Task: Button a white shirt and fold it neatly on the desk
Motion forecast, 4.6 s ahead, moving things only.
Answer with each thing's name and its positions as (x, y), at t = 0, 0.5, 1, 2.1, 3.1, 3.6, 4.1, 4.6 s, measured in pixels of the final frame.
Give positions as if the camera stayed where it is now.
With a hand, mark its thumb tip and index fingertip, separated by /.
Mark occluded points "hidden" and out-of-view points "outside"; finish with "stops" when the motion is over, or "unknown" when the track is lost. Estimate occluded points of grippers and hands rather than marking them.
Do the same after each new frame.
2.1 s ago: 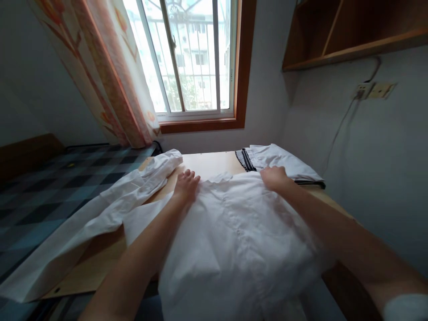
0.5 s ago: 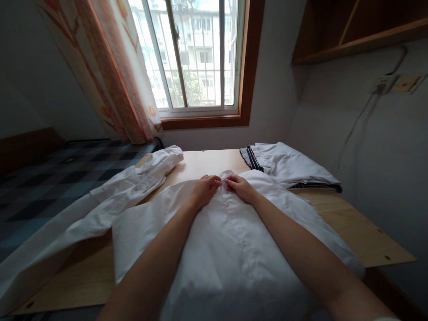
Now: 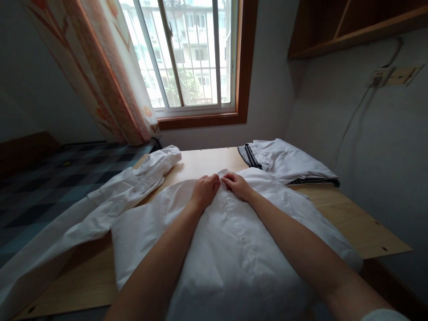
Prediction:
left hand: (218, 182)/(219, 183) (217, 180)/(218, 181) (218, 182)/(215, 186) (211, 182)/(213, 183) (226, 188)/(227, 187) (225, 187)/(223, 188) (221, 186)/(221, 185) (220, 184)/(221, 187)
right hand: (221, 179)/(223, 182) (221, 181)/(219, 179) (221, 185)/(215, 179) (231, 179)/(225, 175) (235, 163)/(232, 159) (237, 192)/(235, 188) (234, 182)/(232, 184) (236, 178)/(234, 180)

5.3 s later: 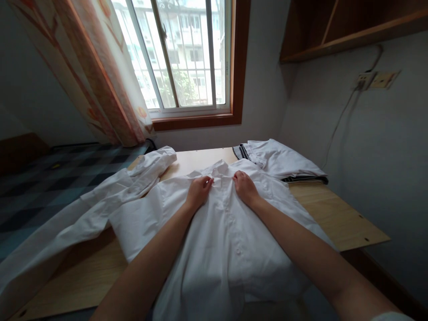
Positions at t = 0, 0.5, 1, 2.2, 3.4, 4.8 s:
white button-up shirt: (222, 232) (222, 234) (225, 227) (224, 224) (223, 225) (228, 221)
left hand: (213, 181)/(213, 186) (232, 211)/(232, 209) (224, 188)/(225, 187) (216, 181)/(214, 181) (212, 182)/(212, 184) (223, 190)/(222, 189)
right hand: (234, 178)/(233, 180) (240, 173)/(238, 175) (238, 157)/(237, 158) (229, 182)/(230, 182) (227, 183)/(228, 185) (239, 171)/(240, 173)

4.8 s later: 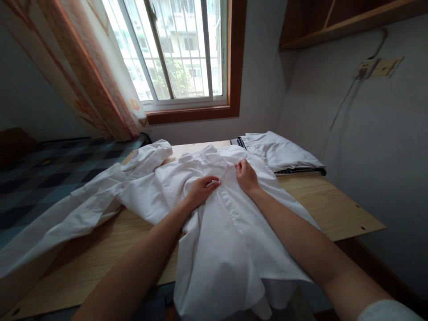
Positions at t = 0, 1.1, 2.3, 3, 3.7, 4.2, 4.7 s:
white button-up shirt: (226, 214) (225, 214) (228, 211) (224, 201) stops
left hand: (220, 183)/(219, 182) (221, 184)/(219, 185) (230, 238)/(227, 213) (222, 192)/(226, 190) (223, 190)/(224, 192) (224, 189)/(223, 190) (207, 179)/(204, 184)
right hand: (237, 164)/(237, 166) (235, 166)/(235, 169) (235, 224)/(239, 222) (231, 184)/(234, 192) (231, 185)/(236, 192) (231, 186)/(233, 192) (245, 172)/(247, 179)

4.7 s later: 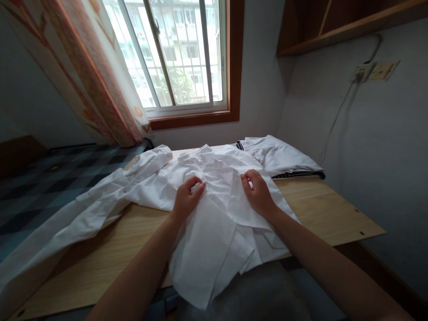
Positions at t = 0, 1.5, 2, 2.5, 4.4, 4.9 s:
white button-up shirt: (221, 203) (207, 240) (155, 222) (112, 208) (99, 222) (99, 222)
pinkish-white long-sleeved shirt: (281, 156) (281, 156) (281, 156) (281, 156) (252, 203) (252, 193)
right hand: (243, 177)/(244, 183) (206, 229)/(191, 205) (242, 190)/(229, 178) (246, 191)/(237, 187) (248, 184)/(247, 181) unknown

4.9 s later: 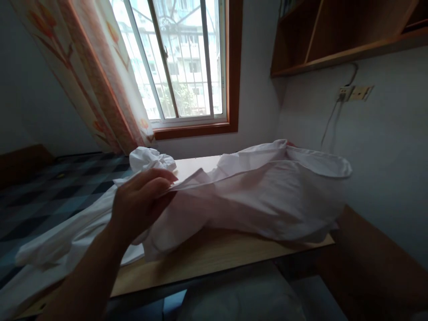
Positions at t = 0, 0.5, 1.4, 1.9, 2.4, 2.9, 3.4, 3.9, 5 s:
pinkish-white long-sleeved shirt: (247, 196) (240, 236) (230, 246) stops
left hand: (178, 194)/(171, 198) outside (220, 216)/(220, 206) (217, 193)/(221, 192) (221, 193)/(222, 196) (222, 193)/(221, 197) (222, 193)/(222, 195) (221, 193)/(219, 196) (223, 197)/(225, 197)

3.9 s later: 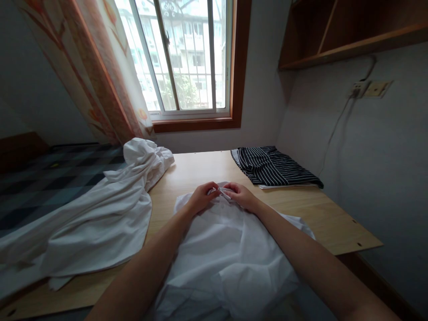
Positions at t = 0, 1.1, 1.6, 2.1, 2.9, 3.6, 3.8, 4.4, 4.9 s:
pinkish-white long-sleeved shirt: (231, 252) (228, 252) (229, 251) (226, 227) (225, 230) (223, 234) (222, 235) (225, 229) (221, 232)
left hand: (220, 191)/(218, 193) (222, 196)/(224, 195) (219, 196)/(218, 198) (206, 161)/(209, 153) (201, 189)/(201, 190) (185, 187)/(196, 176) (191, 200)/(198, 188) (172, 187)/(174, 180) (213, 207)/(214, 195)
right hand: (223, 192)/(222, 192) (240, 176)/(242, 179) (247, 174)/(248, 177) (236, 142)/(235, 139) (249, 197)/(253, 197) (223, 223)/(220, 196) (216, 206)/(214, 182) (290, 166)/(290, 165) (235, 222)/(225, 215)

